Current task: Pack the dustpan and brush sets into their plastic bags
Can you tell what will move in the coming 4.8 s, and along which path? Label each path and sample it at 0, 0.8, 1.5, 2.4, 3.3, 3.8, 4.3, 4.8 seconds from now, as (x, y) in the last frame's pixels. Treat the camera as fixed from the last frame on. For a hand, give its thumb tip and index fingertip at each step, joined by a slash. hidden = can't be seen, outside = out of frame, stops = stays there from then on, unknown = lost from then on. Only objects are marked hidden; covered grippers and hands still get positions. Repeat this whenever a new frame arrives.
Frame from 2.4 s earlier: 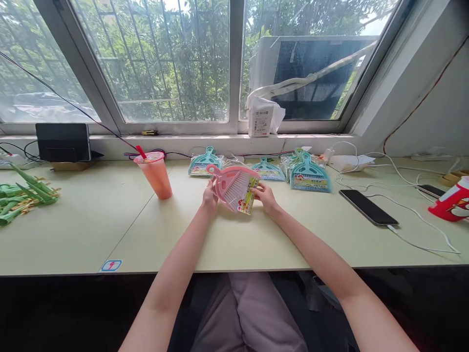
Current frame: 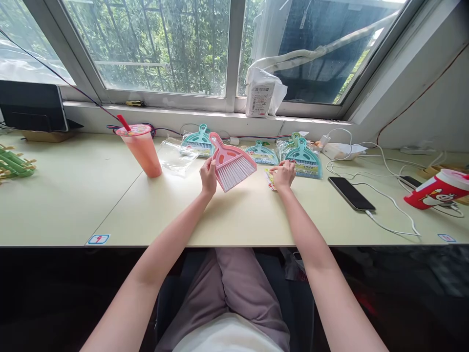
pink dustpan: (232, 164) (238, 175) (224, 161) (214, 178) (216, 171) (245, 190) (243, 194) (239, 193)
pink hand brush: (231, 165) (242, 167) (265, 161) (259, 186) (261, 185) (245, 186) (243, 191) (240, 190)
left hand: (214, 159)/(220, 157) (236, 182)/(240, 170) (205, 157)/(210, 155) (204, 165)/(199, 170) (205, 160)/(204, 158) (242, 178)/(242, 174) stops
right hand: (267, 166)/(270, 172) (238, 167)/(240, 169) (265, 152)/(264, 157) (256, 173)/(261, 177) (261, 173)/(261, 171) (247, 168)/(248, 166) (242, 175)/(243, 180) (239, 174)/(239, 175)

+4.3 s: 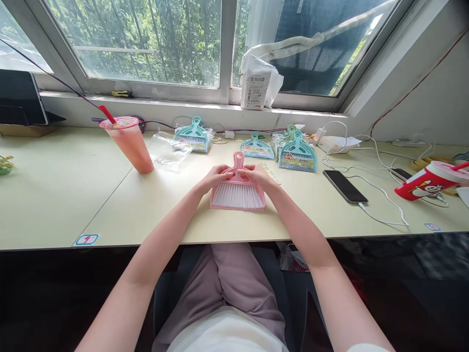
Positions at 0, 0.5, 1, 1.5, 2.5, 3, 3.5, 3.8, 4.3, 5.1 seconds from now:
pink dustpan: (238, 190) (234, 188) (231, 176) (219, 162) (228, 163) (228, 160) (228, 156) (230, 157) (229, 158) (233, 163)
pink hand brush: (238, 186) (235, 185) (231, 175) (219, 163) (227, 161) (227, 159) (226, 155) (228, 156) (227, 157) (232, 162)
colorful paper label: (270, 175) (270, 175) (270, 175) (263, 182) (243, 165) (238, 166) (248, 159) (246, 162) (239, 163) (247, 160)
clear plastic bag: (171, 154) (171, 154) (171, 154) (171, 154) (171, 154) (171, 154) (171, 154) (171, 154) (171, 154) (188, 163)
left hand: (236, 173)/(235, 173) (233, 173)/(235, 170) (228, 173)/(230, 167) (217, 160)/(210, 157) (229, 166)/(216, 159) (229, 170)/(216, 157) (231, 166)/(222, 155) (231, 170)/(223, 156) (230, 166)/(221, 157) (208, 166)/(204, 159)
right hand: (237, 170)/(238, 175) (234, 169)/(234, 170) (262, 171)/(258, 166) (253, 179)/(254, 167) (245, 166)/(246, 168) (245, 162)/(248, 161) (239, 166)/(238, 164) (241, 168)/(239, 165) (241, 167)/(240, 164) (246, 165)/(246, 163)

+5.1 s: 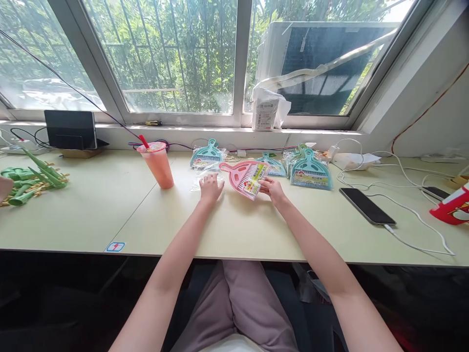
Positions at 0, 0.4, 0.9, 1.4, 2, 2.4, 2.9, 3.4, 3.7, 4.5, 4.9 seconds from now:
pink dustpan: (246, 179) (249, 182) (246, 183) (241, 183) (244, 173) (242, 173) (243, 169) (245, 171) (245, 171) (253, 167) (249, 173)
pink hand brush: (245, 178) (247, 181) (244, 182) (239, 183) (242, 173) (241, 172) (243, 169) (243, 171) (244, 170) (253, 167) (248, 172)
clear plastic bag: (205, 179) (202, 179) (198, 181) (198, 175) (234, 159) (237, 162) (244, 165) (243, 170) (239, 169) (252, 170) (247, 177)
left hand: (223, 182)/(219, 175) (218, 186)/(220, 184) (214, 188)/(220, 188) (208, 182)/(218, 167) (233, 179)/(236, 168) (227, 167)/(231, 164) (241, 177)/(243, 170) (246, 186)/(245, 177) (246, 184)/(246, 177) (258, 188)/(257, 183) (248, 186)/(244, 179)

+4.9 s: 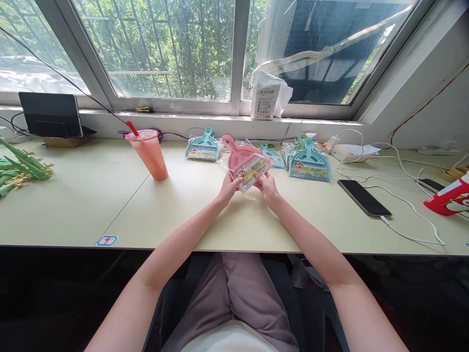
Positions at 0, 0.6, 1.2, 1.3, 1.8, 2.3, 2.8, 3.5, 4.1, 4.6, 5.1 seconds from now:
pink dustpan: (246, 164) (247, 164) (234, 164) (237, 169) (243, 174) (244, 170) (247, 164) (260, 155) (265, 152) stops
pink hand brush: (245, 163) (247, 164) (234, 163) (236, 168) (243, 172) (244, 168) (246, 162) (260, 154) (265, 151) stops
colorful paper label: (252, 173) (254, 175) (240, 170) (242, 174) (246, 179) (248, 177) (249, 173) (259, 165) (265, 159) stops
clear plastic bag: (244, 169) (246, 169) (238, 168) (238, 172) (243, 175) (245, 174) (248, 168) (260, 159) (265, 154) stops
left hand: (245, 178)/(241, 171) (244, 180)/(238, 172) (228, 173)/(227, 165) (228, 175)/(229, 169) (237, 183)/(239, 176) (239, 181)/(239, 169) (239, 174)/(232, 164) (245, 164)/(243, 163) (255, 156)/(251, 151) (241, 152)/(237, 147) (196, 159)/(193, 156)
right hand: (253, 172)/(257, 170) (252, 174)/(254, 172) (263, 177)/(264, 161) (258, 176)/(258, 165) (258, 170)/(259, 173) (257, 172)/(259, 165) (260, 170)/(264, 168) (276, 165)/(277, 160) (266, 166)/(261, 166) (262, 170)/(256, 168) (260, 167)/(258, 162)

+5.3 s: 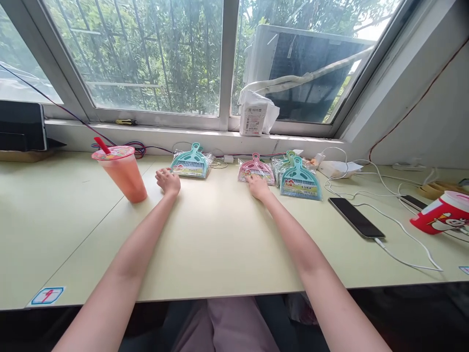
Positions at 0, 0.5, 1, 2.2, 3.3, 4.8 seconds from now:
teal dustpan: (191, 161) (191, 165) (195, 173) (221, 184) (239, 178) (223, 191)
teal hand brush: (191, 160) (191, 164) (195, 172) (221, 183) (239, 177) (222, 190)
colorful paper label: (190, 170) (191, 173) (198, 180) (228, 194) (244, 187) hidden
clear plastic bag: (191, 164) (191, 168) (195, 175) (217, 182) (188, 170) (178, 179)
left hand: (174, 173)/(169, 170) (173, 172)/(166, 170) (189, 182)/(189, 178) (217, 196)/(221, 191) (170, 181)/(181, 184) (212, 187)/(212, 193)
right hand: (250, 183)/(246, 178) (248, 184)/(243, 175) (245, 194)/(234, 180) (233, 189)/(238, 188) (248, 186)/(253, 183) (247, 183)/(243, 181)

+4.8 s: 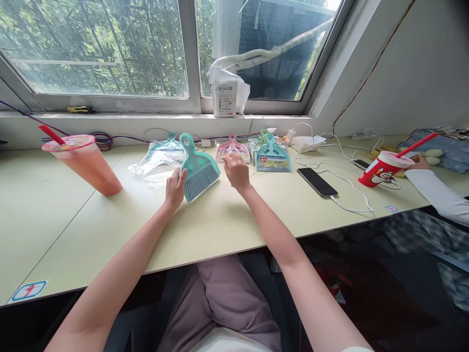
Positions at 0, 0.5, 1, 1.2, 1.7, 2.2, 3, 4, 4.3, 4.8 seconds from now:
teal dustpan: (198, 172) (200, 174) (195, 188) (192, 188) (190, 186) (190, 187) (208, 201) (203, 182) (188, 176) (195, 177)
teal hand brush: (197, 171) (217, 175) (229, 186) (234, 188) (234, 186) (212, 197) (207, 198) (202, 181) (186, 174) (194, 176)
colorful paper label: hidden (246, 175) (246, 175) (246, 175) (246, 175) (246, 175) (246, 175) (234, 173) (231, 172) (218, 176)
left hand: (187, 169)/(189, 177) (185, 167)/(190, 176) (181, 180)/(182, 182) (176, 181)/(177, 179) (175, 177)/(173, 178) (184, 173)/(186, 173) (203, 184)/(198, 187) (195, 178)/(196, 175) (186, 178)/(177, 173) (194, 179)/(182, 175)
right hand: (222, 163)/(218, 162) (212, 160)/(212, 167) (229, 177)/(233, 178) (233, 178)/(236, 176) (239, 176)/(239, 175) (211, 178)/(209, 178) (207, 181)/(208, 180) (231, 170)/(233, 166) (228, 176)/(227, 172) (219, 163)/(213, 164)

